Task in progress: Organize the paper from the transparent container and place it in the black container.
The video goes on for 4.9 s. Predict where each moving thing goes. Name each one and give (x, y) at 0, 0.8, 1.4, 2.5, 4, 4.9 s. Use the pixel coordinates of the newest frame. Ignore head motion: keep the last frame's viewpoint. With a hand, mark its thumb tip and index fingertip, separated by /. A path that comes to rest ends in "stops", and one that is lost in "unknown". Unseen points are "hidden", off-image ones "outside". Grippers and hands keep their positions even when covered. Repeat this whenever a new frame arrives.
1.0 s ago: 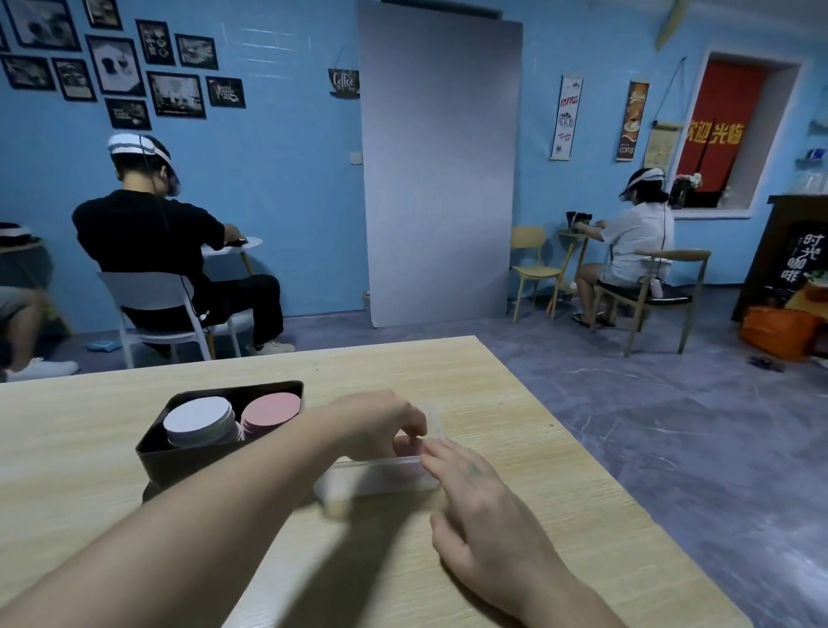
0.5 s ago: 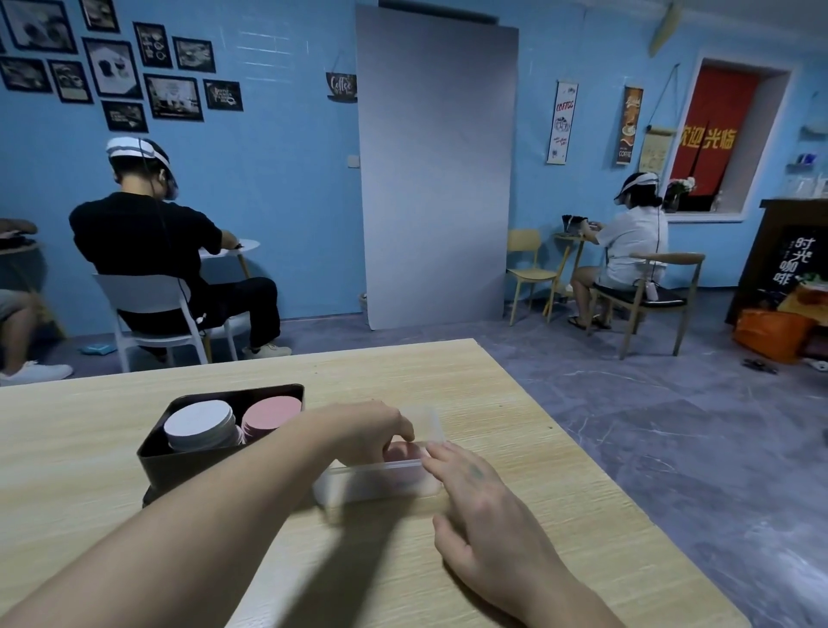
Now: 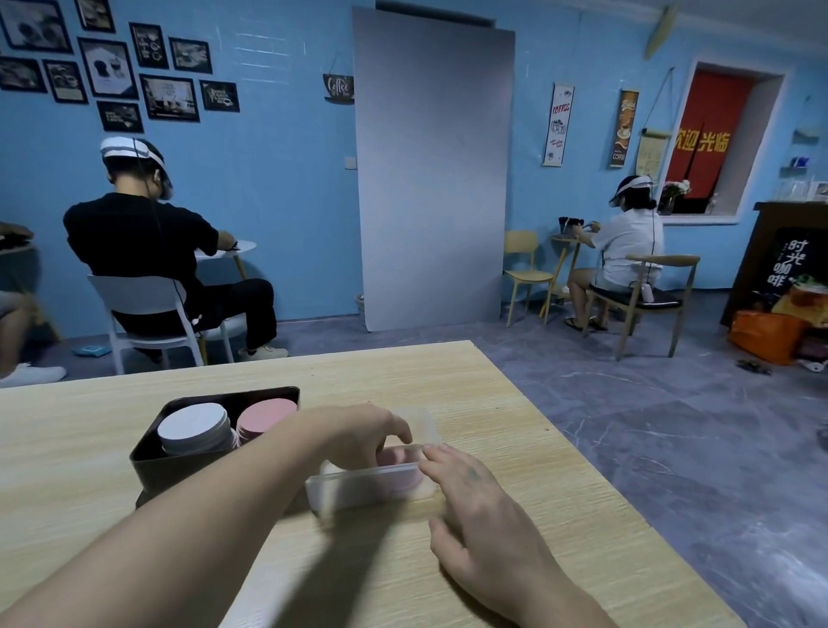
pink round paper: (399, 456) (393, 443) (334, 403) (263, 413) (265, 414) hidden
pink round paper: hidden (389, 471) (389, 471) (389, 471) (396, 450) (246, 413)
left hand: (401, 455)/(407, 442) (382, 462)/(401, 423) (328, 432)/(331, 374) (270, 411)/(262, 408) (396, 461)/(404, 443) (262, 422)/(258, 401)
right hand: (436, 522)/(416, 460) (438, 525)/(417, 461) (381, 526)/(377, 469) (341, 530)/(339, 476) (429, 508)/(412, 459) (311, 530)/(309, 482)

